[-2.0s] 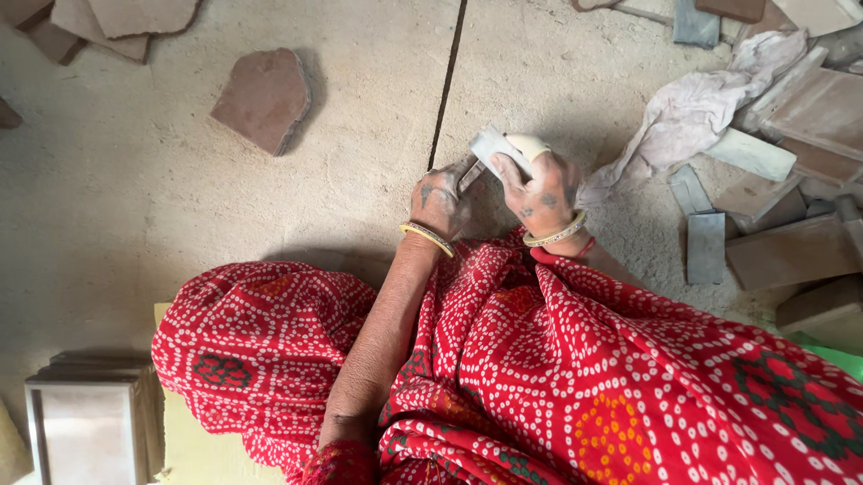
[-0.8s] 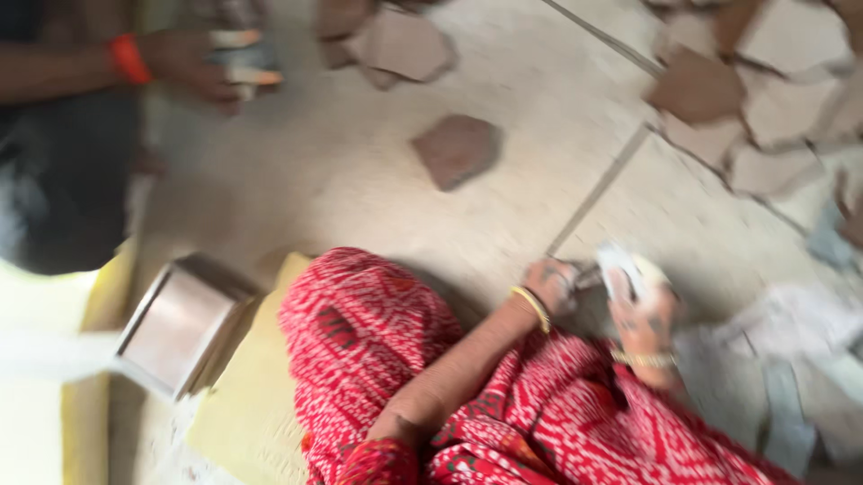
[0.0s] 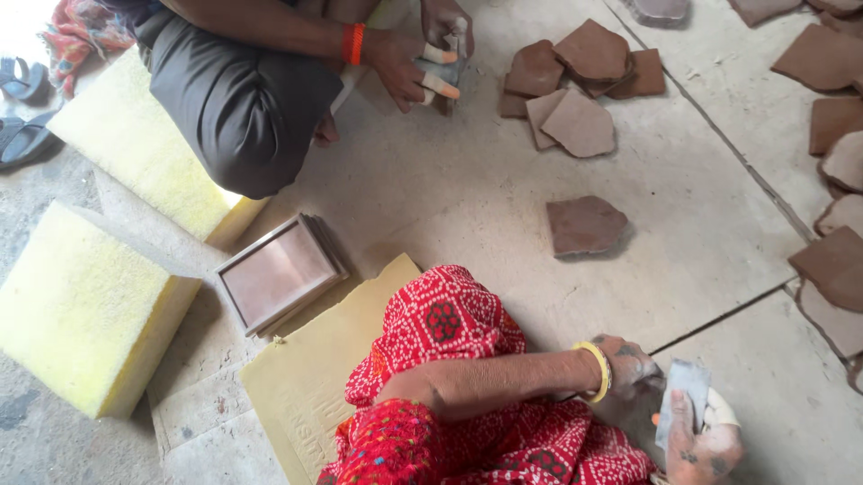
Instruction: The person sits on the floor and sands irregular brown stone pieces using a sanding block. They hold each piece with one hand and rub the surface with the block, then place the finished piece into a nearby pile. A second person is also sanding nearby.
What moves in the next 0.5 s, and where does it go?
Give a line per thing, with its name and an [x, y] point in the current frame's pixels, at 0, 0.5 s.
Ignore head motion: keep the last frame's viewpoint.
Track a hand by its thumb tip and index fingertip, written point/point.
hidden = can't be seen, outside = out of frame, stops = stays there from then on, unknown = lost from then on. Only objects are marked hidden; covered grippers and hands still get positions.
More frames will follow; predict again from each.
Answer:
irregular flat brown stone piece: [653, 381] [680, 405]
left hand: [638, 396]/[657, 386] [652, 408]/[664, 402]

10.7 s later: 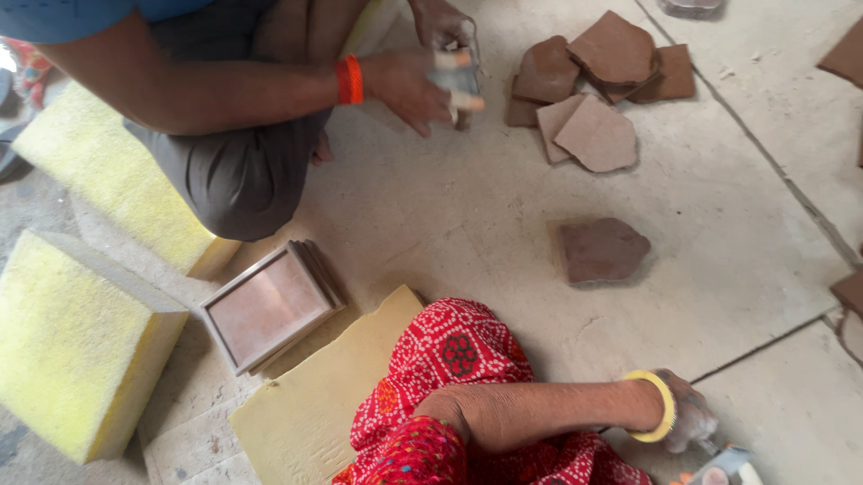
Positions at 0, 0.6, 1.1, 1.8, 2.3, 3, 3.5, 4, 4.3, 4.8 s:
grey-blue sanding block: hidden [704, 444] [694, 451] [701, 459] [708, 464] outside [697, 472] [679, 441] [667, 411] [659, 390]
irregular flat brown stone piece: [704, 442] [677, 380] [676, 378] [680, 379] [696, 397] [706, 402] [657, 395] [637, 395] [627, 399] [622, 393]
left hand: [671, 441]/[692, 443] [653, 393]/[675, 380] [652, 391]/[662, 372] [653, 393]/[661, 374] [670, 411]/[663, 397] [680, 413]/[693, 391] [644, 409]/[665, 388] [629, 408]/[656, 392] [600, 396]/[642, 390] [601, 400]/[638, 390]

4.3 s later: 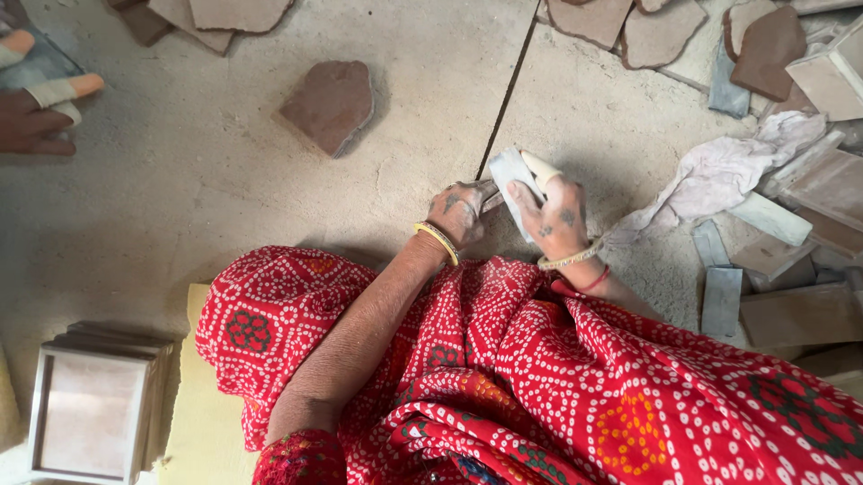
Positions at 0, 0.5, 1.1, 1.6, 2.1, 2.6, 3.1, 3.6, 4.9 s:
grey-blue sanding block: [515, 186] [502, 175] [511, 194] [511, 185] [516, 168] [550, 145] [558, 134] [543, 157] [491, 188]
irregular flat brown stone piece: [492, 201] [485, 200] [482, 189] [487, 203] [500, 205] [533, 180] [537, 179] [522, 193] [482, 218]
left hand: [475, 216]/[496, 185] [476, 218]/[494, 188] [489, 202]/[489, 181] [489, 220]/[493, 193] [496, 230]/[502, 199] [526, 211]/[522, 165] [525, 213]/[525, 162] [514, 213]/[516, 174] [506, 238]/[509, 201]
right hand: [511, 183]/[524, 184] [502, 181]/[513, 189] [512, 202]/[522, 203] [508, 177]/[523, 153] [520, 174]/[526, 150] [542, 139]/[557, 114] [551, 129]/[567, 111] [540, 154]/[554, 129] [494, 190]/[500, 167]

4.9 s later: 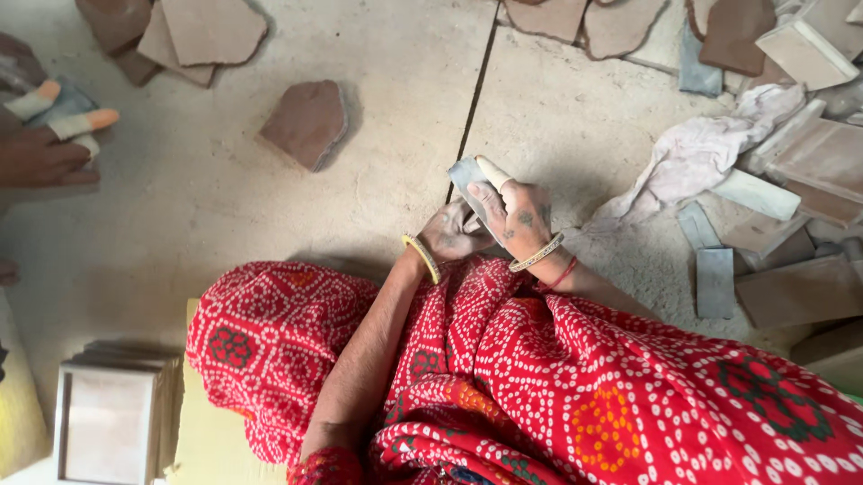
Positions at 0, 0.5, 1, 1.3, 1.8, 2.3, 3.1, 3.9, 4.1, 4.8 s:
grey-blue sanding block: [475, 189] [532, 190] [466, 206] [460, 198] [456, 164] [446, 204] [446, 195] [442, 181] [460, 131] [457, 178]
irregular flat brown stone piece: [473, 220] [452, 182] [442, 190] [450, 180] [442, 196] [463, 190] [441, 164] [437, 164] [445, 179] [451, 172]
left hand: [498, 238]/[499, 201] [458, 205]/[461, 145] [378, 159]/[434, 152] [389, 165]/[442, 142] [406, 172]/[448, 154] [414, 173]/[454, 152] [388, 162]/[428, 132] [375, 162]/[431, 120] [392, 158]/[452, 126] [391, 158]/[448, 118]
right hand: [477, 190]/[484, 168] [531, 181]/[536, 171] [465, 224]/[467, 197] [451, 235]/[446, 187] [442, 216]/[444, 174] [435, 252]/[433, 193] [437, 258]/[429, 193] [420, 255]/[419, 185] [439, 204]/[444, 147] [464, 234]/[467, 170]

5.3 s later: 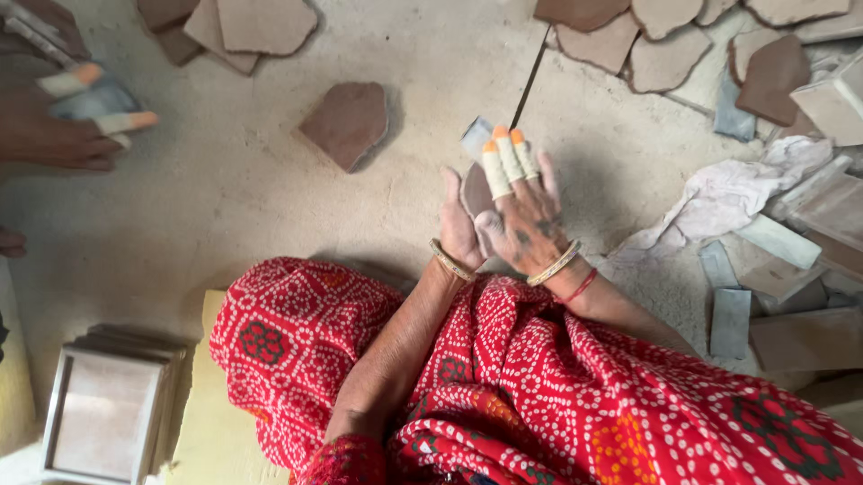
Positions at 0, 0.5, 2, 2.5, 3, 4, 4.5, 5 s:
grey-blue sanding block: [494, 145] [461, 208] [495, 148] [457, 212] [506, 159] [476, 158] [482, 187] [515, 188]
irregular flat brown stone piece: [484, 193] [473, 170] [472, 184] [476, 171] [470, 180] [509, 188] [465, 173] [465, 170]
left hand: [432, 165]/[495, 144] [405, 163]/[463, 125] [419, 156]/[472, 126] [412, 159]/[467, 119] [405, 154]/[464, 117] [451, 191]/[497, 150] [438, 162]/[467, 129] [408, 149]/[451, 112]
right hand: [469, 262]/[471, 192] [470, 261]/[476, 187] [473, 235]/[488, 167] [467, 263]/[468, 186] [488, 245]/[505, 179] [469, 236]/[478, 169] [471, 249]/[485, 180] [498, 236]/[520, 188]

